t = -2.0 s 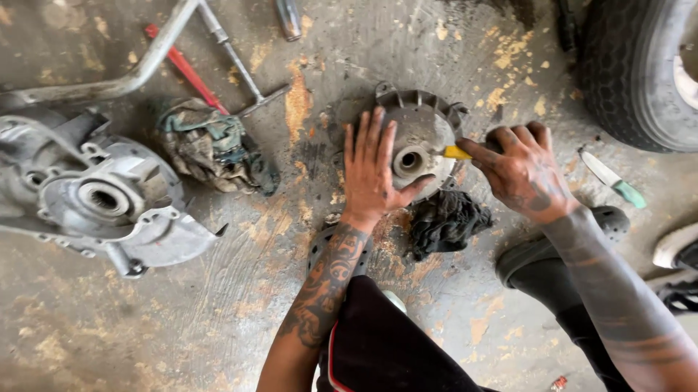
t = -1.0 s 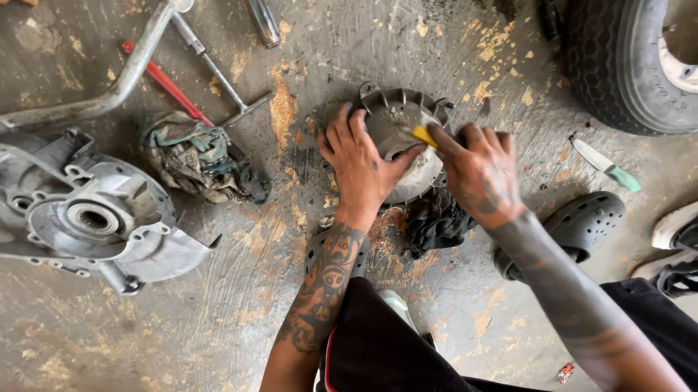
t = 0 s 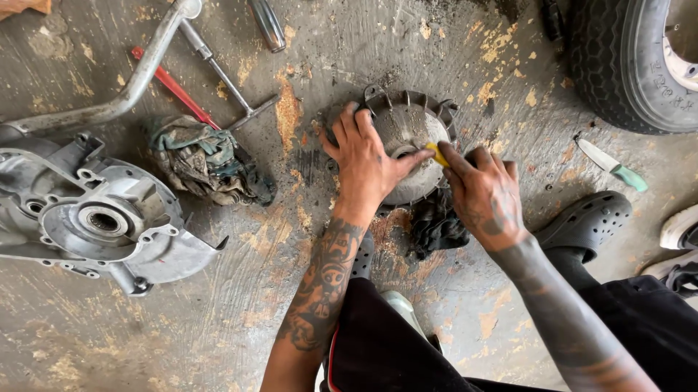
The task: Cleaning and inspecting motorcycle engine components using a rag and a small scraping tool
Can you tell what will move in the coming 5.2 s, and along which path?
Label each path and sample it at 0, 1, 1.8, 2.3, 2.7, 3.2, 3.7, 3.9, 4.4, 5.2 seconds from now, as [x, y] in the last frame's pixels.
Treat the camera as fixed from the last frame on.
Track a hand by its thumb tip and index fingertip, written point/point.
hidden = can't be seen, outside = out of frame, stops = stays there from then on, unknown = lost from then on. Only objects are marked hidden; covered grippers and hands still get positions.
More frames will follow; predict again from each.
small yellow-handled scraper: [437, 154] [445, 158] [442, 139] [439, 139] [450, 152] [443, 126] [450, 136] [448, 139] [436, 141] [427, 117]
left hand: [430, 148]/[370, 112] [447, 150]/[375, 108] [444, 147]/[376, 112] [442, 149]/[376, 112] [446, 142]/[377, 109] [445, 136]/[377, 111] [445, 139]/[376, 108] [445, 141]/[376, 110] [421, 154]/[368, 107] [404, 157]/[361, 113]
right hand: [447, 166]/[440, 142] [454, 167]/[448, 143] [454, 159]/[450, 135] [453, 158]/[447, 134] [458, 161]/[454, 135] [456, 145]/[452, 120] [459, 153]/[454, 126] [456, 156]/[452, 128] [448, 161]/[443, 133] [442, 140]/[438, 111]

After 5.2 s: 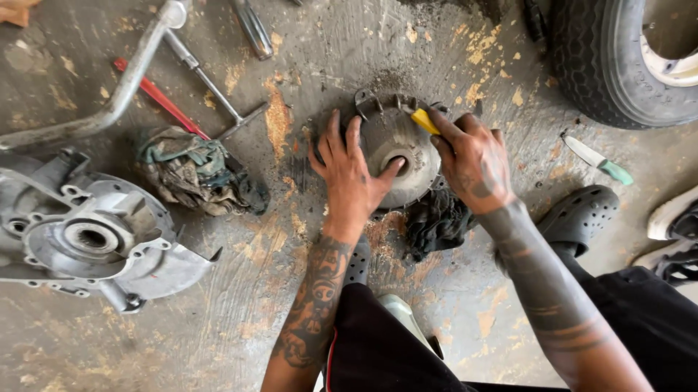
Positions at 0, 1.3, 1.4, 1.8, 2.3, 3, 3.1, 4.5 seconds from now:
round finned metal brake drum: [392, 151] [385, 141] [382, 142] [380, 142] [375, 144] stops
small yellow-handled scraper: [422, 120] [436, 164] [428, 154] [432, 160] [406, 134] [411, 131] [410, 123] [369, 110]
left hand: [400, 159]/[356, 117] [384, 149]/[350, 92] [375, 148]/[348, 94] [350, 153]/[331, 109] [346, 155]/[332, 114] stops
right hand: [437, 143]/[433, 114] [446, 175]/[437, 147] [439, 170]/[430, 141] [446, 169]/[435, 149] [427, 141]/[410, 124] [425, 127]/[427, 123] [425, 125]/[427, 119] [375, 109]/[376, 96]

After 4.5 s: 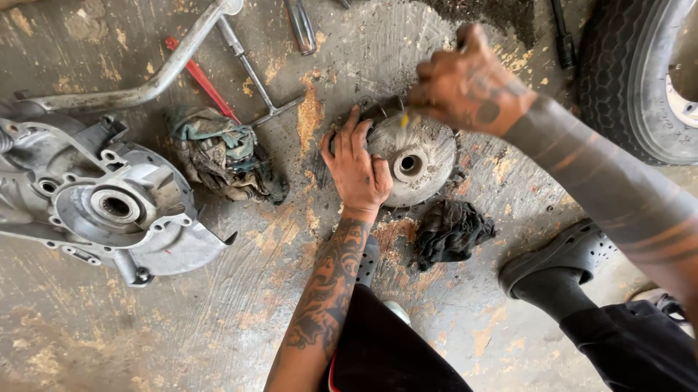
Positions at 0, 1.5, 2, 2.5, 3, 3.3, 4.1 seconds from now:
small yellow-handled scraper: [405, 119] [412, 129] [427, 108] [419, 128] [428, 112] [429, 130] [451, 120]
right hand: [411, 119]/[413, 107] [421, 128]/[425, 114] [432, 113]/[437, 107] [427, 117]/[433, 110] [436, 118]/[439, 113] [446, 122]/[445, 115] [460, 125]/[462, 119]

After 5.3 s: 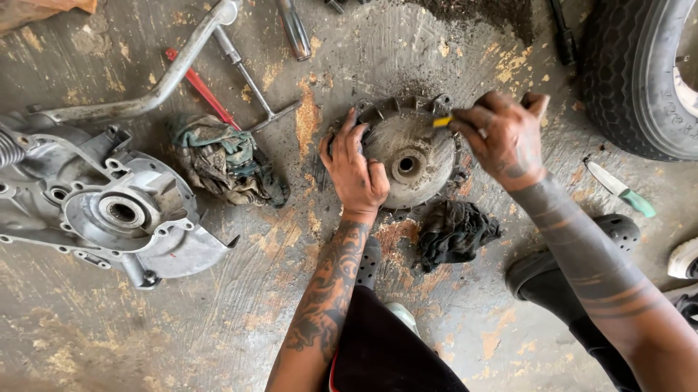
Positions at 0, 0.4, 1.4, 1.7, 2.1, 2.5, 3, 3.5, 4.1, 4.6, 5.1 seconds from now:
small yellow-handled scraper: [442, 122] [440, 114] [456, 151] [445, 194] [428, 210] [436, 157] [435, 180] [450, 180] [449, 162] [444, 145] [432, 160]
left hand: [375, 162]/[370, 125] [372, 161]/[366, 124] [372, 156]/[366, 123] [378, 154]/[369, 125] [382, 151]/[375, 124] [382, 144]/[376, 120] [384, 147]/[379, 124] [382, 148]/[377, 125] stops
right hand: [452, 118]/[455, 111] [452, 111]/[456, 104] [463, 160]/[465, 157] [446, 211]/[449, 185] [428, 233]/[426, 210] [437, 183]/[437, 161] [445, 197]/[437, 179] [457, 190]/[441, 169] [457, 170]/[435, 155] [448, 158]/[429, 141] [444, 169]/[428, 156]

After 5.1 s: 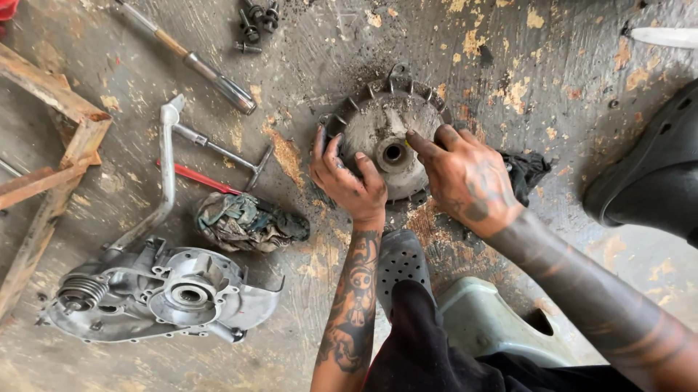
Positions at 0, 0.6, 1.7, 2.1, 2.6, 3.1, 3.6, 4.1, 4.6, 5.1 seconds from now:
small yellow-handled scraper: [410, 139] [401, 134] [395, 134] [390, 118] [400, 131] [401, 140] [385, 116] stops
right hand: [424, 144]/[407, 135] [421, 133]/[401, 125] [415, 141]/[400, 133] [408, 126]/[390, 114] [416, 138]/[401, 127] [412, 141]/[398, 128] [403, 127]/[389, 114] [404, 124]/[393, 114] stops

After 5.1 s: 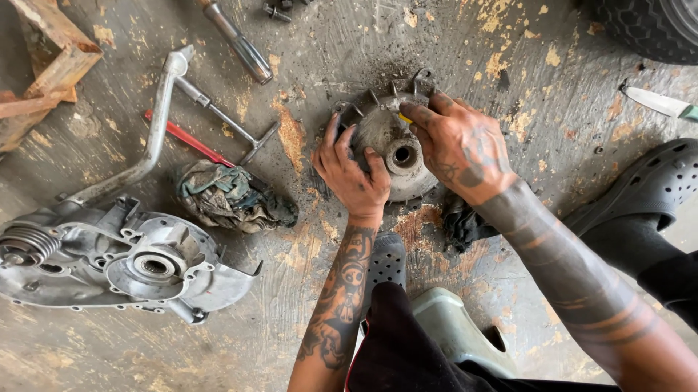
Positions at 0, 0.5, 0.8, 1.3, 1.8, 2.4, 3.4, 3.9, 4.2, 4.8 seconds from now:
small yellow-handled scraper: [404, 117] [398, 122] [394, 128] [393, 114] [406, 99] [409, 105] [419, 113] [420, 125] [431, 97] [407, 127]
right hand: [415, 124]/[406, 111] [411, 124]/[398, 110] [405, 127]/[395, 115] [408, 122]/[397, 111] [415, 97]/[417, 102] [402, 102]/[420, 100] [409, 110]/[433, 112] [423, 120]/[442, 119] [425, 117]/[446, 117] [405, 125]/[413, 112]

